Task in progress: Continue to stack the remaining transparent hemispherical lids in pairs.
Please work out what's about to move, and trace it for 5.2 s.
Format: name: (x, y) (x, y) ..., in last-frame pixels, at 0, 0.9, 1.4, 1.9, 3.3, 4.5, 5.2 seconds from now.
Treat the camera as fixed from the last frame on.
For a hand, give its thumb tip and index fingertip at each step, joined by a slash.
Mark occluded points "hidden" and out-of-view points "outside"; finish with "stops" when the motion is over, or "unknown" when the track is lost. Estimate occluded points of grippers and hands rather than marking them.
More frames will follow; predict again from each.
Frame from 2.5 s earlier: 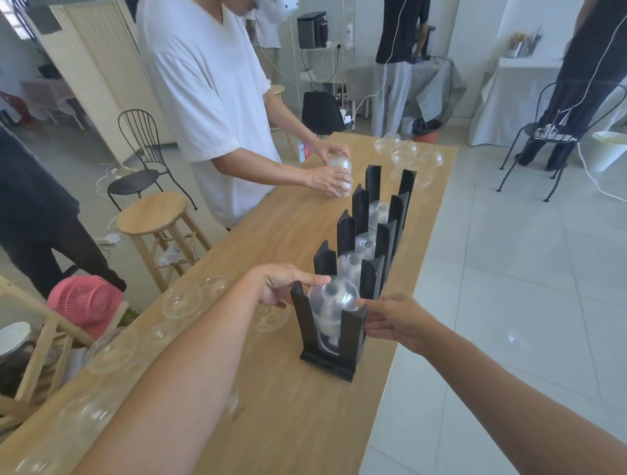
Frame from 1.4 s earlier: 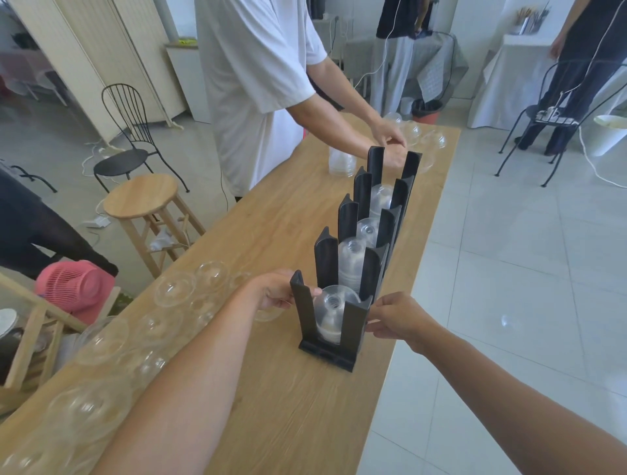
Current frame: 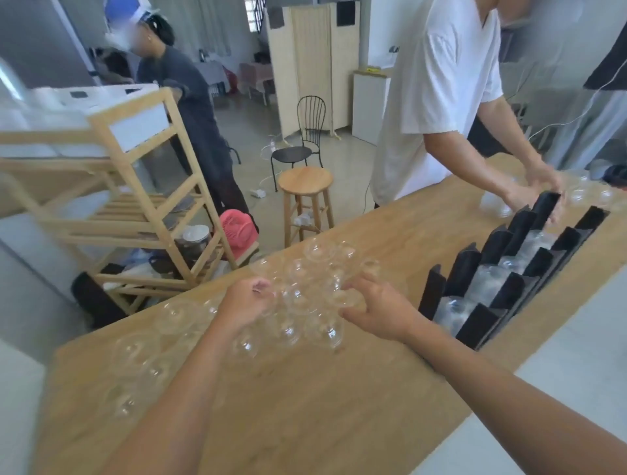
clear dome lid: (286, 330) (284, 330) (291, 374) outside outside hidden hidden
clear dome lid: (326, 330) (332, 338) (335, 363) (326, 429) (329, 432) hidden hidden
clear dome lid: hidden (199, 393) (199, 393) (199, 393) (214, 412) outside outside
clear dome lid: hidden (235, 346) (235, 346) (235, 346) (249, 366) (325, 435) (323, 435)
left hand: (275, 294)/(273, 287) (297, 342)/(284, 327) (310, 387)/(284, 352) outside/(256, 441) (235, 423)/(196, 394) outside/(203, 449) (117, 438)/(70, 412)
right hand: (339, 310)/(342, 287) (326, 349)/(324, 328) (336, 388)/(328, 342) (332, 462)/(309, 405) (246, 392)/(245, 357) (305, 461)/(279, 393) (152, 414)/(144, 368)

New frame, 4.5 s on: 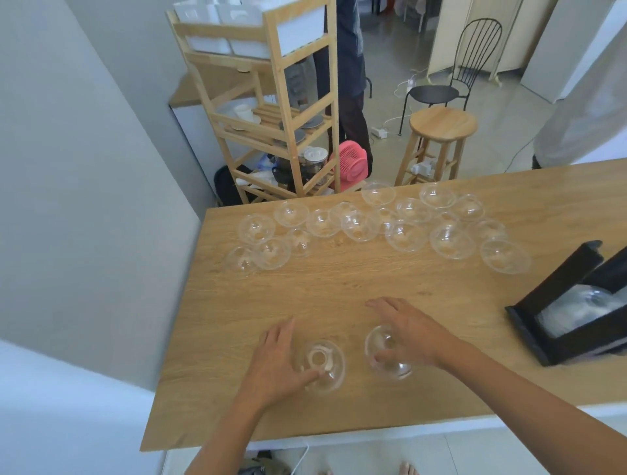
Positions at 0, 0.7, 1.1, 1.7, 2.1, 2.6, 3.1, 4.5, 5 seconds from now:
clear dome lid: (242, 261) (239, 260) (245, 258) (253, 284) (281, 309) (316, 361) (317, 359) stops
clear dome lid: (272, 253) (269, 252) (268, 255) (283, 267) (317, 268) (375, 323) (391, 345) (386, 347) (386, 347)
clear dome lid: (257, 228) (257, 228) (257, 228) (257, 228) (257, 228) (257, 228) (257, 228) (259, 229) (267, 240)
clear dome lid: (300, 241) (300, 241) (300, 241) (300, 241) (300, 241) (300, 241) (300, 241) (294, 240) (294, 260)
left hand: (326, 369)/(295, 310) (240, 278)/(216, 249) (249, 271)/(234, 238) (256, 300)/(240, 263) (287, 332)/(268, 289) (335, 384)/(309, 331) (336, 383)/(310, 330) (257, 245)/(245, 204) (256, 254)/(264, 216)
right hand: (370, 356)/(363, 299) (265, 272)/(265, 238) (262, 271)/(256, 233) (275, 285)/(260, 252) (300, 281)/(318, 251) (377, 353)/(393, 319) (397, 385)/(394, 327) (283, 249)/(287, 218) (282, 271)/(284, 239)

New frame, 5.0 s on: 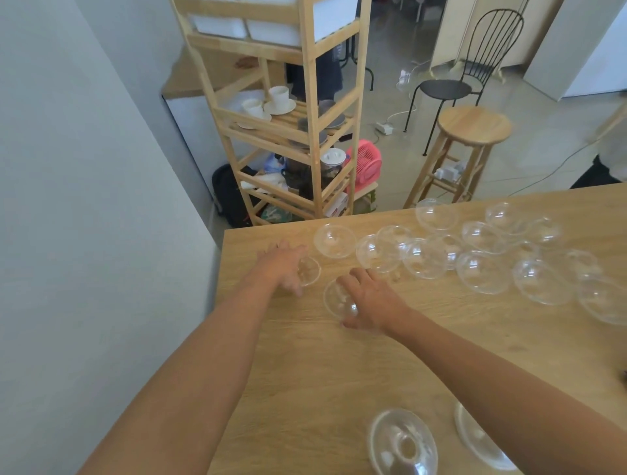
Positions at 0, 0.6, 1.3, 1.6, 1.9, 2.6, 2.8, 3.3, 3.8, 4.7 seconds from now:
clear dome lid: (304, 270) (314, 280) (378, 409) (390, 433) stops
clear dome lid: (343, 299) (358, 315) (473, 383) (487, 423) (478, 418) (485, 423) stops
clear dome lid: (335, 241) (335, 241) (335, 241) (335, 241) (335, 241) (335, 241) (335, 241) (340, 240) (343, 243) (364, 316)
clear dome lid: (378, 253) (378, 253) (378, 253) (378, 253) (378, 253) (378, 253) (378, 253) (374, 253) (374, 258) (427, 295)
left hand: (301, 297)/(306, 245) (330, 307)/(328, 260) outside/(393, 409) outside/(393, 431) outside/(405, 426) (357, 375)/(317, 309) (341, 332)/(319, 271) (330, 273)/(344, 218) (332, 261)/(362, 226) (409, 351)/(369, 299)
right hand: (340, 323)/(338, 278) (355, 346)/(355, 291) (503, 449)/(478, 364) outside/(491, 395) outside/(480, 398) (442, 361)/(436, 304) (417, 329)/(416, 278) (377, 278)/(368, 225) (382, 281)/(361, 235) (426, 332)/(425, 273)

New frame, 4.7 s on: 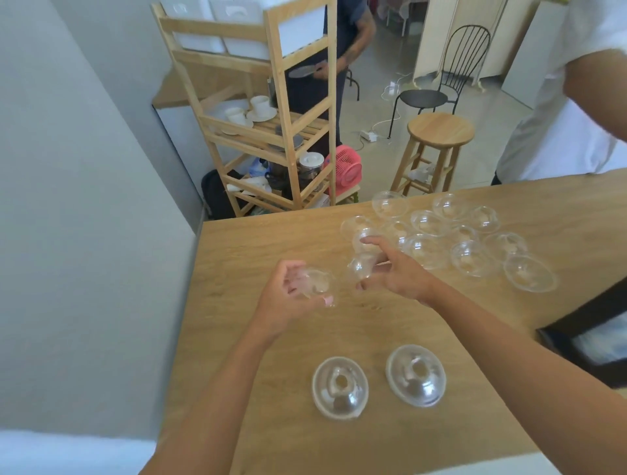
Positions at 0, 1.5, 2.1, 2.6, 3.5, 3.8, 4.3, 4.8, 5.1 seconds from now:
clear dome lid: (312, 285) (342, 385) (345, 389) (345, 389) (345, 389) (345, 389) hidden hidden hidden
clear dome lid: (365, 266) (420, 374) (418, 373) (418, 373) (418, 373) (418, 373) (418, 373) hidden hidden
clear dome lid: (357, 229) (357, 229) (357, 229) (357, 229) (341, 247) (330, 273) (352, 380) (345, 378) (345, 377)
clear dome lid: (370, 242) (370, 242) (370, 242) (369, 245) (381, 264) (395, 272) (415, 321) (428, 364) (427, 374)
left hand: (334, 301)/(309, 265) (370, 409)/(310, 349) (329, 283)/(323, 234) (330, 249)/(335, 207) (348, 262)/(340, 228) (342, 293)/(329, 252) (367, 414)/(348, 343) (370, 414)/(339, 348) (373, 415)/(339, 349)
right hand: (354, 290)/(358, 245) (425, 408)/(424, 334) (399, 291)/(406, 257) (374, 263)/(361, 220) (377, 285)/(369, 240) (391, 288)/(399, 251) (412, 355)/(415, 305) (430, 397)/(431, 334) (430, 428)/(428, 346)

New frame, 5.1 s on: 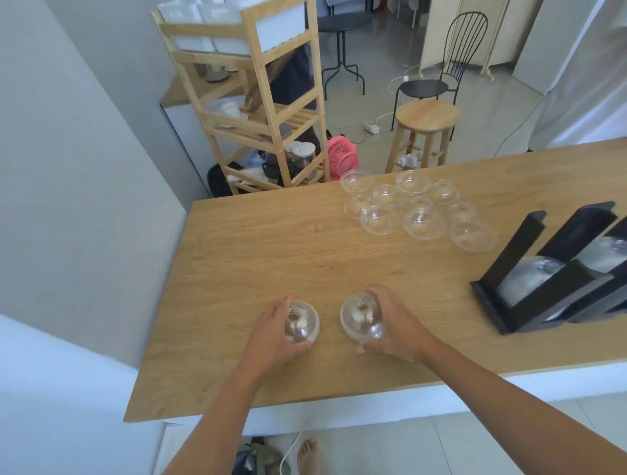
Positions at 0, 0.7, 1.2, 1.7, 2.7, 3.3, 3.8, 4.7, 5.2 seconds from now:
clear dome lid: (363, 315) (348, 307) (351, 309) (351, 309) (351, 309) (351, 309) (351, 309) hidden hidden
clear dome lid: (357, 181) (357, 181) (357, 181) (357, 181) (337, 196) (307, 215) (272, 248) (287, 316) (288, 317)
clear dome lid: (380, 218) (380, 218) (380, 218) (374, 217) (377, 228) (356, 245) (340, 246) (364, 309) (368, 320)
left hand: (310, 343)/(288, 294) (299, 337)/(288, 285) (280, 258)/(273, 216) (315, 218)/(324, 176) (328, 207)/(352, 183) (305, 233)/(321, 203) (281, 261)/(268, 233) (302, 326)/(267, 291) (303, 329)/(268, 294)
right hand: (353, 351)/(362, 290) (345, 335)/(342, 279) (350, 258)/(366, 231) (362, 231)/(369, 197) (373, 241)/(369, 207) (344, 258)/(331, 225) (325, 250)/(341, 226) (351, 328)/(360, 285) (362, 342)/(367, 294)

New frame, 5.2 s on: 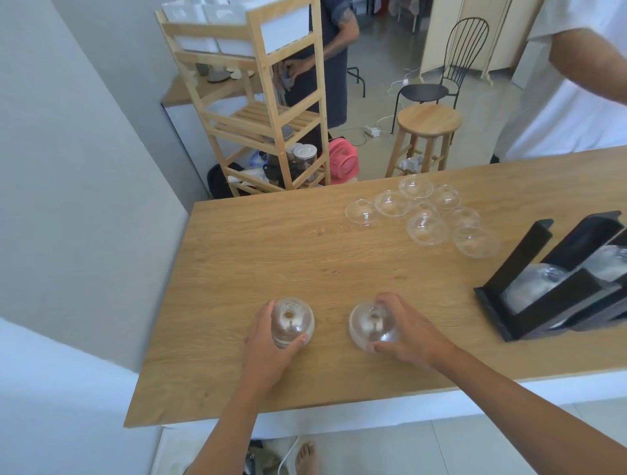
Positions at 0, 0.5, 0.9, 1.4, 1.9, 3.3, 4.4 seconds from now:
clear dome lid: (372, 325) (354, 311) (352, 304) (354, 307) (354, 307) (354, 307) hidden
clear dome lid: (361, 211) (361, 211) (361, 211) (361, 211) (361, 211) (290, 261) (298, 313)
clear dome lid: (392, 203) (392, 203) (392, 203) (392, 203) (392, 205) (358, 229) (361, 310)
left hand: (308, 335)/(272, 298) (309, 337)/(279, 295) (308, 333)/(285, 284) (283, 277)/(266, 225) (349, 226)/(337, 189) (294, 280)/(287, 240) (310, 336)/(289, 285)
right hand: (367, 348)/(372, 299) (346, 337)/(351, 290) (343, 329)/(348, 280) (358, 281)/(371, 241) (383, 224)/(384, 188) (329, 236)/(347, 206) (342, 336)/(357, 283)

